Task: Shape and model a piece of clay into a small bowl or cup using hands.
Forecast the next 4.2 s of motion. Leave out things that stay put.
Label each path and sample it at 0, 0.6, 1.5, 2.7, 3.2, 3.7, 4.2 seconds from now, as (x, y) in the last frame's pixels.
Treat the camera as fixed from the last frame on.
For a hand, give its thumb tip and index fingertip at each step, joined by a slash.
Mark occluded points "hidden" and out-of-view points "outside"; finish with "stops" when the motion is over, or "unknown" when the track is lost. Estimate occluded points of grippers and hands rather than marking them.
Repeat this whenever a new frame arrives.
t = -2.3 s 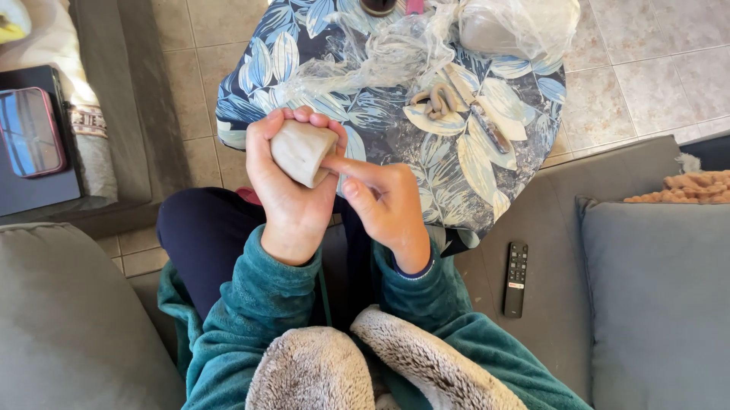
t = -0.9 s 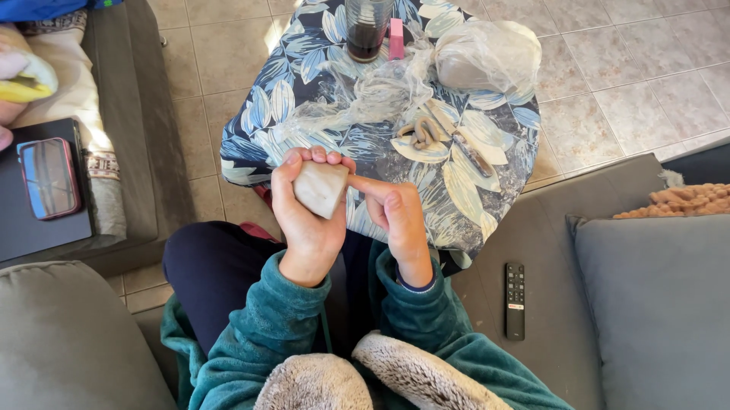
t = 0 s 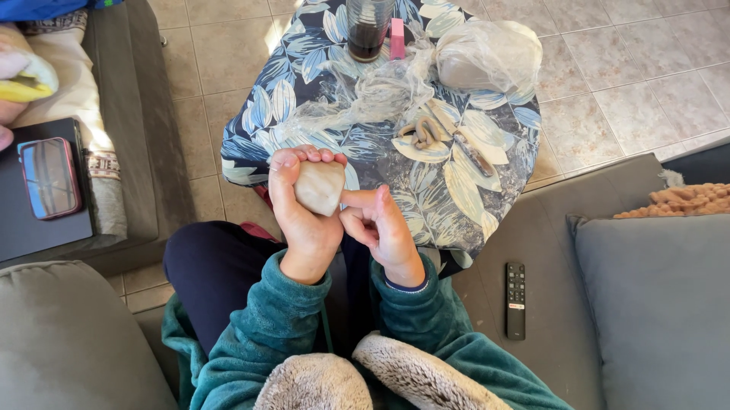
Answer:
small grey clay cup: (321, 187) (308, 194) (310, 193) (411, 196) (399, 189) (358, 172) (344, 195)
left hand: (290, 161)/(299, 164) (273, 172)/(281, 174) (274, 166)/(283, 171) (414, 237)/(423, 168) (406, 197)/(401, 160) (374, 172)/(355, 139) (368, 168)/(334, 174)
right hand: (391, 189)/(322, 207) (392, 198)/(332, 193) (369, 208)/(320, 218) (417, 202)/(424, 209) (388, 213)/(409, 220) (408, 207)/(385, 178) (349, 234)/(341, 210)

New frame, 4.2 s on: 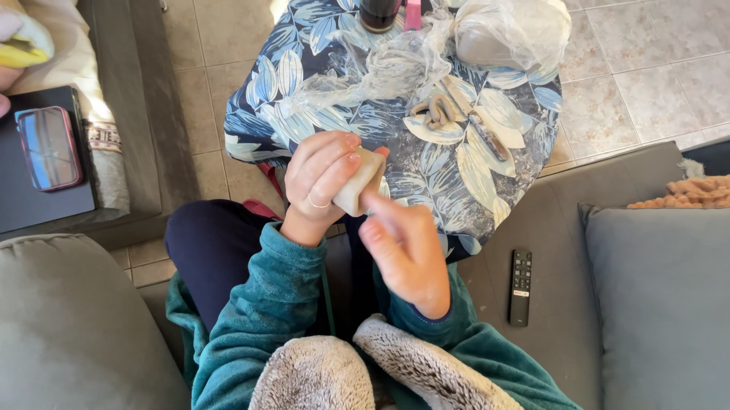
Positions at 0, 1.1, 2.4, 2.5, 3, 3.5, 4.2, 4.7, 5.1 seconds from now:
small grey clay cup: (360, 181) (362, 190) (360, 179) (350, 173) (333, 151) (390, 149) (390, 179) stops
left hand: (387, 154)/(353, 159) (378, 192)/(381, 166) (372, 141)/(357, 166) (379, 146)/(342, 149) (384, 158)/(334, 114) (389, 187)/(386, 111) (413, 213)/(373, 138) (411, 188)/(391, 142) (399, 187)/(385, 142)
right hand: (366, 224)/(356, 196) (379, 204)/(371, 187) (462, 172)/(366, 177) (456, 178)/(374, 172) (463, 178)/(453, 158) (419, 186)/(407, 149) (386, 220)/(412, 136) (421, 222)/(402, 144) (423, 243)/(365, 206)

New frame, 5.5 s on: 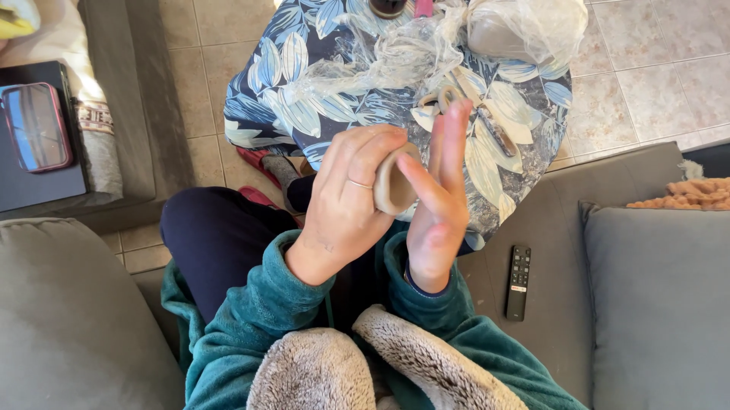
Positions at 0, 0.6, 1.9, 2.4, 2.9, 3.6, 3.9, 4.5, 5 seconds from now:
small grey clay cup: (396, 180) (384, 170) (370, 164) (348, 159) (389, 199) (403, 218) (409, 229) (415, 199) (396, 168)
left hand: (404, 173)/(395, 133) (399, 175)/(382, 123) (398, 174)/(382, 125) (388, 158)/(349, 115) (423, 215)/(404, 147) (420, 234)/(399, 156) (415, 258)/(424, 178) (421, 197)/(429, 120) (403, 166)/(364, 113)
right hand: (450, 229)/(400, 157) (475, 231)/(400, 204) (429, 205)/(381, 160) (382, 237)/(344, 188) (479, 237)/(418, 179) (428, 221)/(420, 180) (442, 220)/(423, 202) (429, 172)/(413, 160) (427, 191)/(393, 147)

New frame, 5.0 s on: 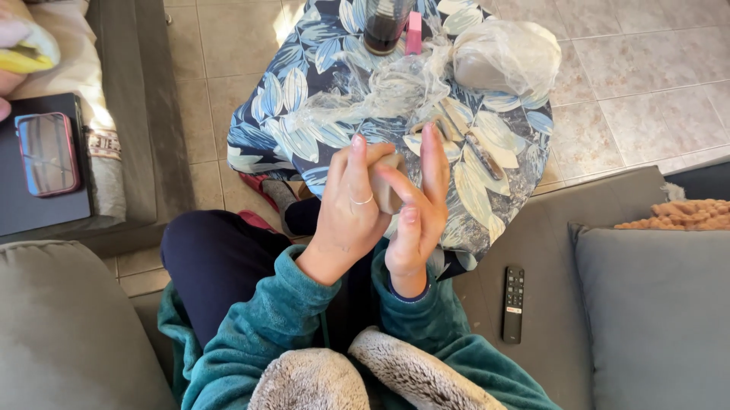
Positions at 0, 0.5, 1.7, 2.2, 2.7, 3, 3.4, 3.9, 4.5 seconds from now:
small grey clay cup: (387, 184) (372, 173) (376, 178) (399, 220) (403, 221) (393, 206) (383, 202) (382, 206) (414, 229)
left hand: (394, 184)/(357, 136) (385, 177)/(331, 115) (395, 193)/(335, 102) (416, 238)/(378, 140) (409, 237)/(392, 142) (406, 217)/(403, 157) (393, 201)/(386, 158) (391, 205)/(396, 168) (422, 226)/(428, 192)
right hand: (414, 204)/(383, 167) (421, 207)/(370, 191) (429, 223)/(380, 207) (400, 230)/(400, 201) (413, 204)/(414, 182) (420, 209)/(410, 168) (393, 236)/(372, 183) (424, 243)/(412, 187) (449, 201)/(440, 146)

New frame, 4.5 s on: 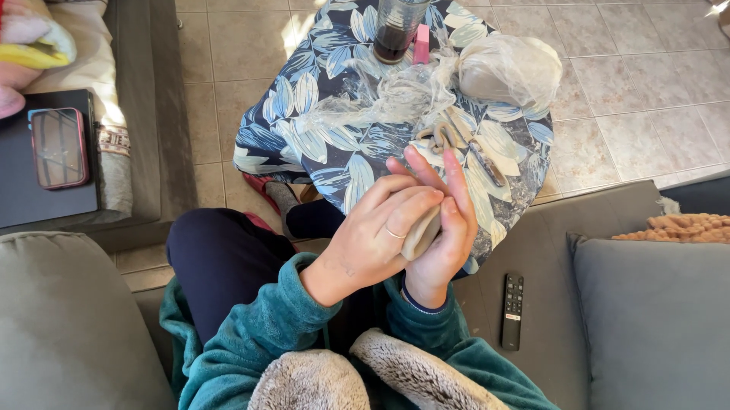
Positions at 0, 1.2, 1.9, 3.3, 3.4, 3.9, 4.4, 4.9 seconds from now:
small grey clay cup: (421, 231) (396, 214) (377, 201) (384, 196) (390, 200) (399, 212) (378, 210) (359, 203)
left hand: (428, 229)/(435, 194) (407, 202)/(396, 170) (389, 192)/(378, 153) (402, 198)/(370, 145) (400, 198)/(380, 147) (410, 202)/(402, 161) (400, 199)/(381, 170) (383, 191)/(357, 158)
right hand: (455, 204)/(446, 151) (441, 244)/(410, 169) (434, 232)/(407, 165) (419, 272)/(363, 209) (424, 270)/(369, 204) (459, 245)/(402, 175) (455, 223)/(416, 167) (411, 242)/(380, 188)

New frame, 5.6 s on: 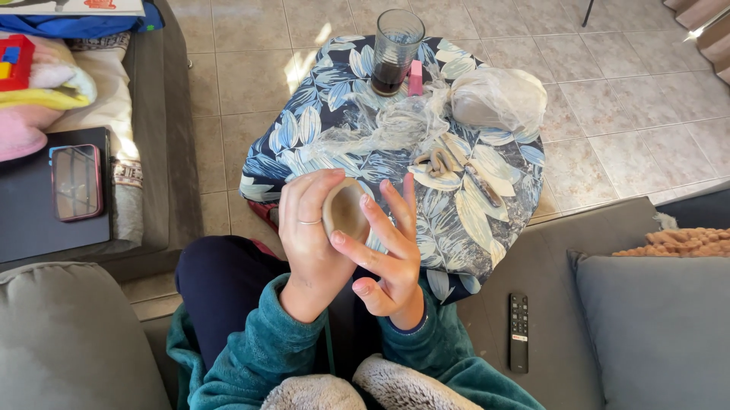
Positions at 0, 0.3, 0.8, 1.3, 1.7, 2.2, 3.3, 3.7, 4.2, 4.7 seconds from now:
small grey clay cup: (347, 212) (364, 213) (379, 229) (337, 225) (319, 218) (367, 237) (371, 253) (366, 216) (403, 195) (373, 201)
left hand: (361, 207)/(336, 172) (374, 212)/(357, 177) (390, 221)/(371, 185) (360, 210)/(331, 185) (347, 205)/(306, 181) (383, 220)/(363, 198) (391, 239)/(335, 240) (384, 212)/(356, 168) (395, 245)/(386, 170) (370, 196)/(373, 173)
right hand: (361, 282)/(336, 238) (380, 272)/(347, 226) (417, 255)/(379, 195) (408, 272)/(359, 203) (376, 302)/(327, 251) (417, 283)/(366, 210) (396, 236)/(388, 217) (394, 216)/(382, 167) (417, 193)/(421, 158) (383, 195)/(387, 175)

